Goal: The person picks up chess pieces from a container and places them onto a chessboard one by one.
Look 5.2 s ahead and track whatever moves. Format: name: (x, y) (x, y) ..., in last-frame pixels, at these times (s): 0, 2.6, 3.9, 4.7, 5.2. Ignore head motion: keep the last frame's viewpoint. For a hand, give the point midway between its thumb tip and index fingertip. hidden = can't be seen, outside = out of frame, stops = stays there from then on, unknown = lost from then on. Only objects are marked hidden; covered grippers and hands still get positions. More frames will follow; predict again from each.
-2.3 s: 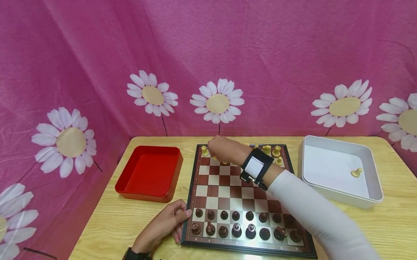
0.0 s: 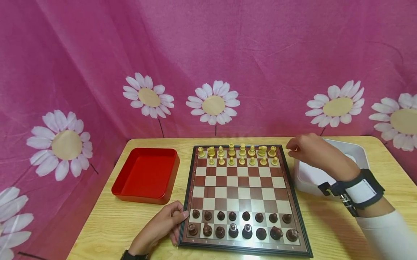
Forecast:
cream chess pawn: hidden hidden (250, 148) (209, 154) (201, 160)
right hand: (286, 152) (338, 160) (255, 146) (214, 151) (204, 157)

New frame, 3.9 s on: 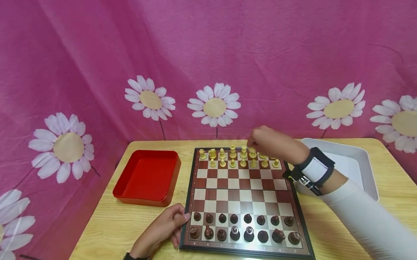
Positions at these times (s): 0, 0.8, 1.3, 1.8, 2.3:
cream chess pawn: (251, 150) (210, 156) (202, 162) (203, 165) (203, 166)
right hand: (257, 148) (215, 153) (205, 159) (204, 158) (200, 160)

